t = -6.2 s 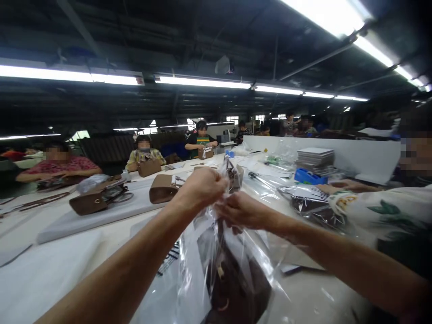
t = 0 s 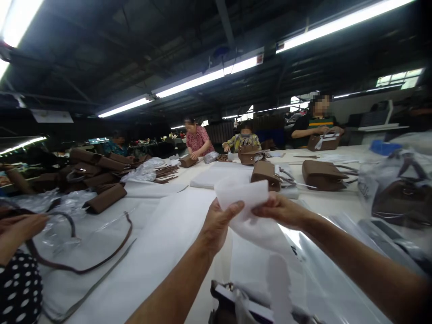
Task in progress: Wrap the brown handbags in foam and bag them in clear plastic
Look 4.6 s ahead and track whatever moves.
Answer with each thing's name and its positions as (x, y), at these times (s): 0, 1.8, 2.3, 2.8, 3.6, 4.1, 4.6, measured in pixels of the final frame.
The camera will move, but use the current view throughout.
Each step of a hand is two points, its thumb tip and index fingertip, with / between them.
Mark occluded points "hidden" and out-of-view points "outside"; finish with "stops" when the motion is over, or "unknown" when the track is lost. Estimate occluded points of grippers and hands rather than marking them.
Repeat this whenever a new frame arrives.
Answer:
brown handbag: (253, 312) outside outside outside outside (280, 317) outside
white foam sheet: (253, 216) outside (300, 291) (284, 246) (288, 241) (292, 306) (300, 323)
right hand: (255, 211)/(247, 209) (313, 316)/(309, 308) (284, 242)/(285, 240) unknown

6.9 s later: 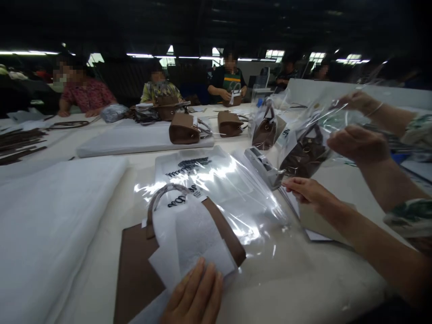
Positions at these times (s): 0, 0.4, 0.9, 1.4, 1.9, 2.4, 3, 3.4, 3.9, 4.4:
brown handbag: (175, 257) (170, 278) (166, 279) (172, 273) (177, 275) (176, 273) (182, 257) (180, 256) (178, 274) (180, 264)
white foam sheet: (189, 243) (187, 250) (187, 251) (189, 249) (175, 261) (177, 250) (186, 233) (189, 236) (182, 261) (177, 257)
piece of clear tape: (280, 184) (215, 268) (226, 283) (233, 277) hidden hidden hidden hidden hidden hidden
left hand: (210, 302)/(222, 282) (203, 308)/(221, 286) (212, 306)/(221, 285) (217, 312)/(227, 291) outside (148, 230)/(172, 209) (157, 209)/(158, 210) (162, 215)/(163, 211) outside (144, 302)/(136, 312)
right hand: (279, 185)/(285, 191) (217, 271)/(225, 285) (225, 286)/(239, 270) (243, 278)/(252, 280) (171, 250)/(179, 217) (175, 235)/(173, 222) (166, 265)/(148, 240) (168, 247)/(159, 224) (158, 270)/(148, 241) (162, 316)/(117, 318)

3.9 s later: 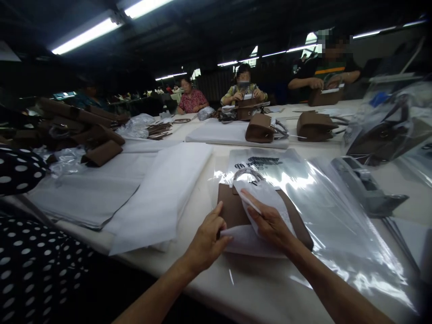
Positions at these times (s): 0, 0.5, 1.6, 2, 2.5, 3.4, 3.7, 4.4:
brown handbag: (260, 218) (263, 214) (259, 206) hidden hidden (251, 206) (251, 205) (256, 206)
white foam sheet: (263, 212) (261, 209) (256, 204) hidden hidden (251, 206) (252, 205) (256, 206)
piece of clear tape: hidden hidden hidden hidden (406, 191) (232, 227) (234, 228) (239, 232)
left hand: (230, 236)/(225, 235) (232, 224)/(227, 227) (227, 229)/(233, 223) unknown
right hand: (249, 207)/(242, 191) (244, 235)/(226, 218) (263, 240)/(256, 220) (410, 172)/(408, 175) (411, 189)/(417, 196) (236, 224)/(239, 236) (237, 227)/(239, 236) (239, 239)/(245, 239)

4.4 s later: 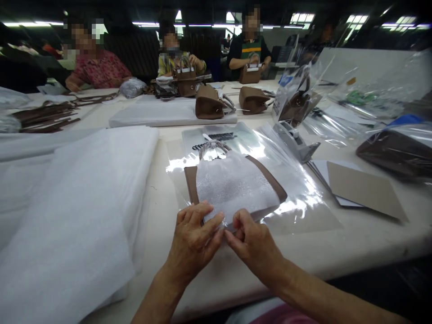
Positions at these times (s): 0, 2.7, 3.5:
brown handbag: (233, 187) (337, 180) (324, 179)
white foam sheet: (233, 187) (339, 197) (328, 195)
clear printed plastic bag: (257, 184) (228, 193) (216, 192)
left hand: (218, 227)/(224, 215) (218, 232)/(221, 238) (207, 214)/(207, 222)
right hand: (226, 232)/(234, 230) (333, 185)/(322, 173) (229, 224)/(225, 226)

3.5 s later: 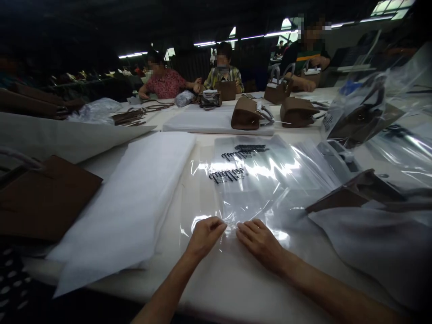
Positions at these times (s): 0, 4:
brown handbag: (375, 225) (350, 292)
white foam sheet: (378, 248) (362, 317)
clear printed plastic bag: (236, 202) (263, 197)
left hand: (222, 221)/(221, 229) (277, 194)/(269, 196)
right hand: (242, 238)/(237, 239) outside

